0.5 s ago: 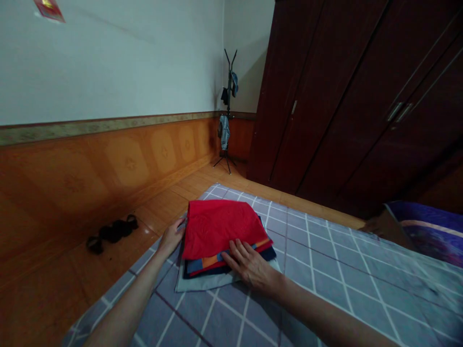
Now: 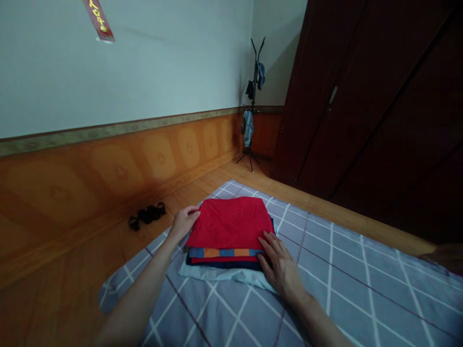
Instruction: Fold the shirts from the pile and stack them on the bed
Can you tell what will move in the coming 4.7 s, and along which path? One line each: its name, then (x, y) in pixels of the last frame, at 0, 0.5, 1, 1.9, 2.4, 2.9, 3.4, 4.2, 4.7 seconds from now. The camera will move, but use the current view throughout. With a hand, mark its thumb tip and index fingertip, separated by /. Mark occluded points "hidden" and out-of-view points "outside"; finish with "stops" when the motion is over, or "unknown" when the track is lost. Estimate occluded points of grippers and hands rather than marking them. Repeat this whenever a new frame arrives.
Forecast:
red cartoon-print shirt: (230, 224) (230, 224) (231, 223) (276, 189) outside outside outside (377, 346) (371, 342)
orange and blue striped shirt: (221, 253) (221, 253) (221, 253) (221, 253) (221, 253) (221, 253) (232, 250) (251, 247) (239, 245)
left hand: (199, 212)/(201, 210) (204, 203)/(205, 205) (205, 206)/(204, 210) (252, 102)/(247, 92) (425, 314)/(410, 312) (256, 306)/(253, 299) unknown
right hand: (260, 254)/(257, 239) (264, 255)/(259, 240) (265, 256)/(261, 241) (298, 234)/(294, 218) outside/(408, 325) unknown

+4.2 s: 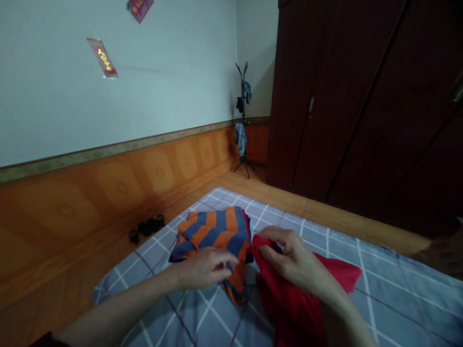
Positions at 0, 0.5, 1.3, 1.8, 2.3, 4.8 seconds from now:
red cartoon-print shirt: (297, 301) (291, 300) (290, 307) (299, 315) hidden (271, 294)
orange and blue striped shirt: (216, 236) (215, 241) (213, 245) (220, 271) (222, 256) (327, 266)
red shirt with white trim: (247, 229) (247, 229) (247, 229) (247, 229) (247, 229) (213, 232)
left hand: (228, 270)/(237, 266) (184, 221)/(185, 224) (183, 233)/(178, 239) (209, 233)/(204, 237) (213, 279)/(215, 282) (182, 234)/(180, 237)
right hand: (262, 245)/(259, 257) (252, 245)/(251, 257) (247, 248)/(247, 261) (258, 245)/(257, 255) unknown

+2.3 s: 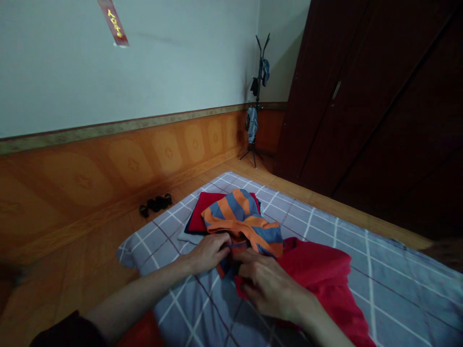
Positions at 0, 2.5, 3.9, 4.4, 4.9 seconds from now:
orange and blue striped shirt: (241, 229) (343, 248) (363, 261) stops
red shirt with white trim: (205, 209) (227, 212) (231, 209) hidden hidden
left hand: (228, 250)/(230, 252) (197, 210)/(195, 213) (204, 198)/(201, 201) unknown

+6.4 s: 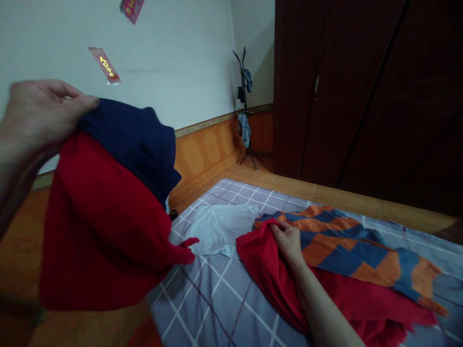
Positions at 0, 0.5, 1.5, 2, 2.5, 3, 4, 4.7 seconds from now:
red cartoon-print shirt: (289, 287) (288, 284) (276, 270) (276, 274) (343, 214) (309, 283) (222, 185) (240, 126)
orange and blue striped shirt: (354, 251) (351, 250) (334, 241) (341, 243) (407, 252) (380, 307) (260, 205) hidden
red shirt with white trim: (154, 278) (85, 283) (153, 289) (151, 291) (176, 288) (215, 284) (145, 181) (219, 189)
navy shirt: (191, 224) (144, 241) (190, 259) (188, 267) (171, 273) (134, 286) (201, 77) (217, 87)
pale blue shirt: (221, 228) (221, 228) (221, 228) (224, 227) (213, 231) (199, 236) hidden (255, 192)
right hand: (271, 223)/(267, 225) (271, 223)/(268, 225) (270, 222)/(268, 224) (270, 223)/(269, 226) (323, 102)/(316, 101) (278, 161)/(278, 167) (294, 310)/(279, 292) (293, 290)/(282, 282)

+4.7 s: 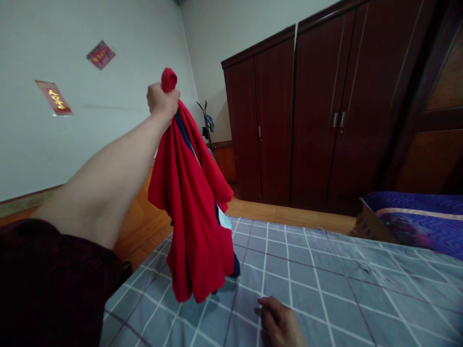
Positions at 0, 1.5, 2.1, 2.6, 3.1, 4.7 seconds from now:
red cartoon-print shirt: (206, 164) (189, 270) (185, 270) (185, 270) (188, 281) (211, 286)
red shirt with white trim: (190, 222) (126, 289) stops
navy shirt: (188, 140) (143, 340) (184, 282) (210, 245) stops
pale blue shirt: (224, 220) (190, 215) stops
left hand: (174, 93)/(170, 97) (114, 319)/(100, 320) (167, 322)/(173, 305) (189, 305)/(193, 296) (225, 263)/(231, 260) unknown
right hand: (263, 309)/(254, 306) (258, 310)/(254, 304) (257, 311)/(255, 303) (257, 308)/(256, 304) (257, 302)/(257, 304) (260, 318)/(258, 298)

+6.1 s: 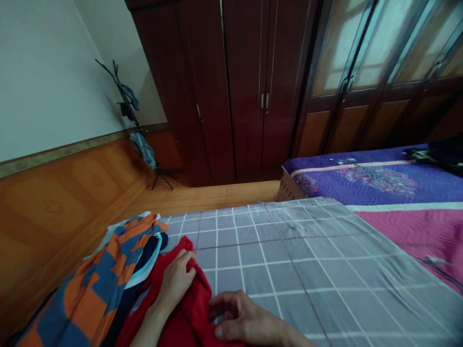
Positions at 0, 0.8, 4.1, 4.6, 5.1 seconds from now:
red cartoon-print shirt: (181, 308) (206, 302) (226, 315) (231, 283) (231, 276)
left hand: (188, 266)/(194, 262) (183, 252)/(180, 253) (137, 326)/(137, 318) (182, 231)/(178, 229) (176, 226)/(172, 225)
right hand: (216, 342)/(207, 314) (250, 289)/(238, 278) (320, 323)/(317, 327) (270, 219)/(272, 219) (269, 207)/(271, 213)

